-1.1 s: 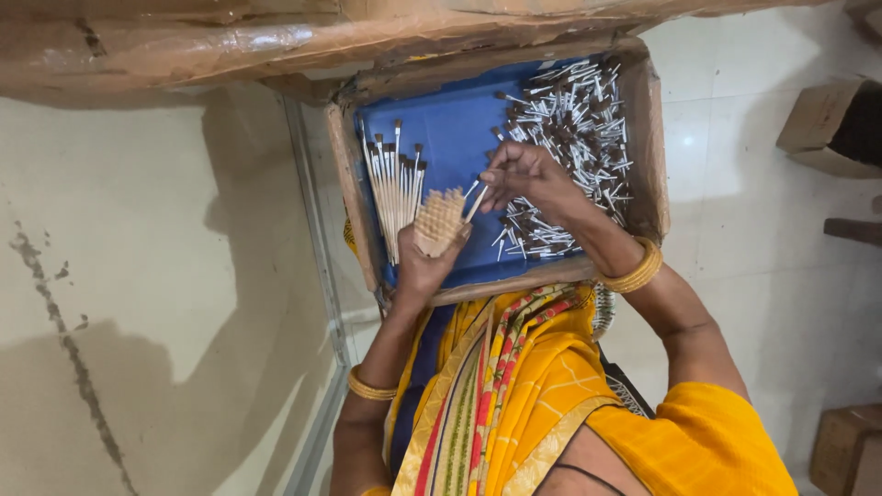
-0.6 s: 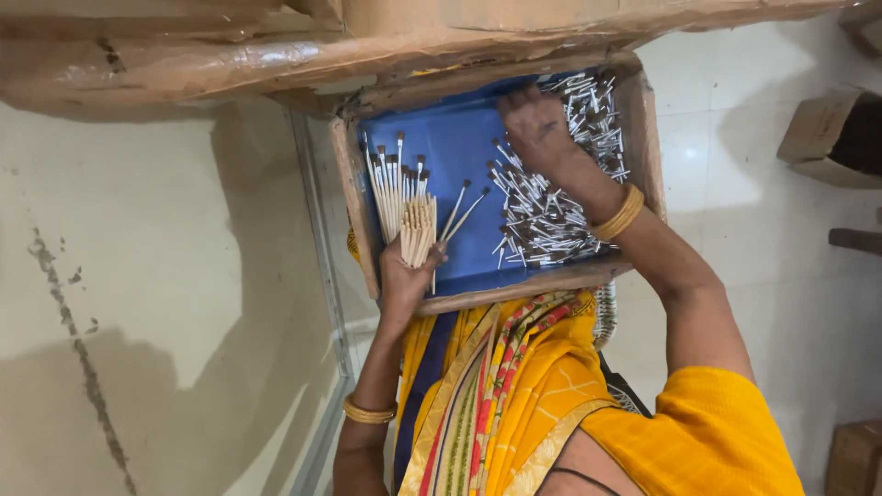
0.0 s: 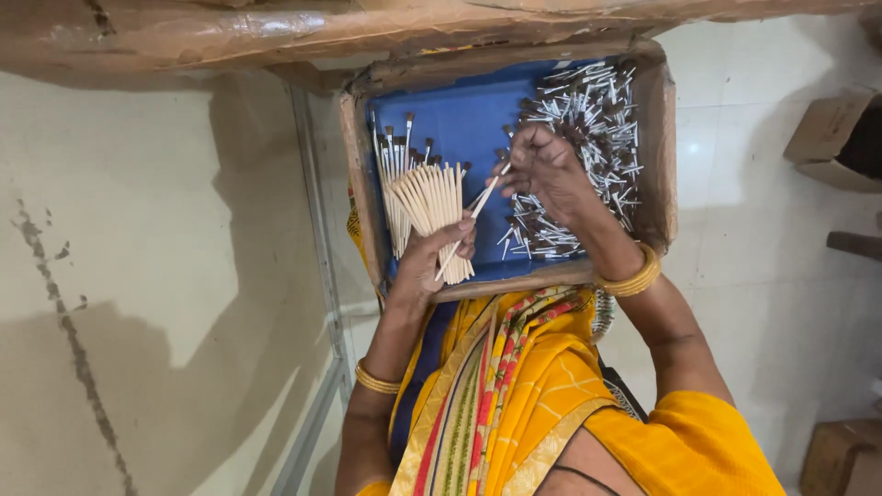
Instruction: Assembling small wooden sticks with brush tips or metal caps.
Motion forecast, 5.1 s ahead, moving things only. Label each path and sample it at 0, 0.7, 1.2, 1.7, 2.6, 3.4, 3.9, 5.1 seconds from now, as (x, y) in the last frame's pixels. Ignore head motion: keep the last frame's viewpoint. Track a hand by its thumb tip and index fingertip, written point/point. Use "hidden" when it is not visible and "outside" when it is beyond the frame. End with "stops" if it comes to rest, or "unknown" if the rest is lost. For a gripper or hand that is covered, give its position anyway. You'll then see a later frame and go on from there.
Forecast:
wooden stick with brush tip: hidden hidden (466, 229) (470, 221) (484, 233) (478, 209) hidden hidden
left hand: (467, 227)/(468, 216) (457, 235)/(448, 229) (467, 228)/(465, 217) (469, 216)/(465, 206) (479, 235)/(479, 227) (457, 236)/(448, 227) (474, 233)/(472, 222) (462, 236)/(454, 215)
right hand: (516, 151)/(516, 154) (554, 122)/(551, 117) (529, 141)/(526, 141) (500, 203)/(500, 205) (531, 169)/(530, 173) (545, 126)/(538, 113) (531, 162)/(528, 165) (536, 126)/(539, 120)

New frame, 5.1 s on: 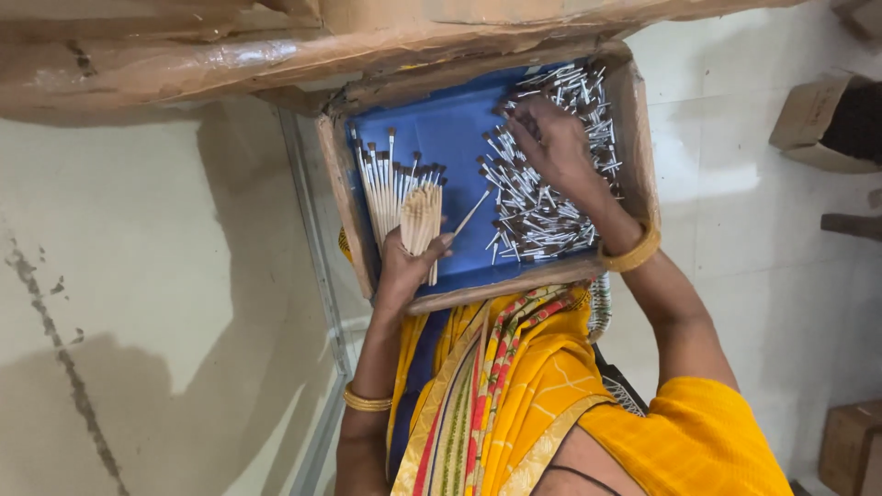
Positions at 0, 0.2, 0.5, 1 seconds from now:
thin wooden stick: hidden hidden (463, 229) (476, 214)
left hand: (448, 238)/(440, 218) (460, 233)/(447, 218) (464, 234)/(460, 215) (470, 233)/(464, 221)
right hand: (513, 125)/(515, 119) (508, 146)/(507, 145) (504, 156)/(500, 159) (494, 179)/(499, 181)

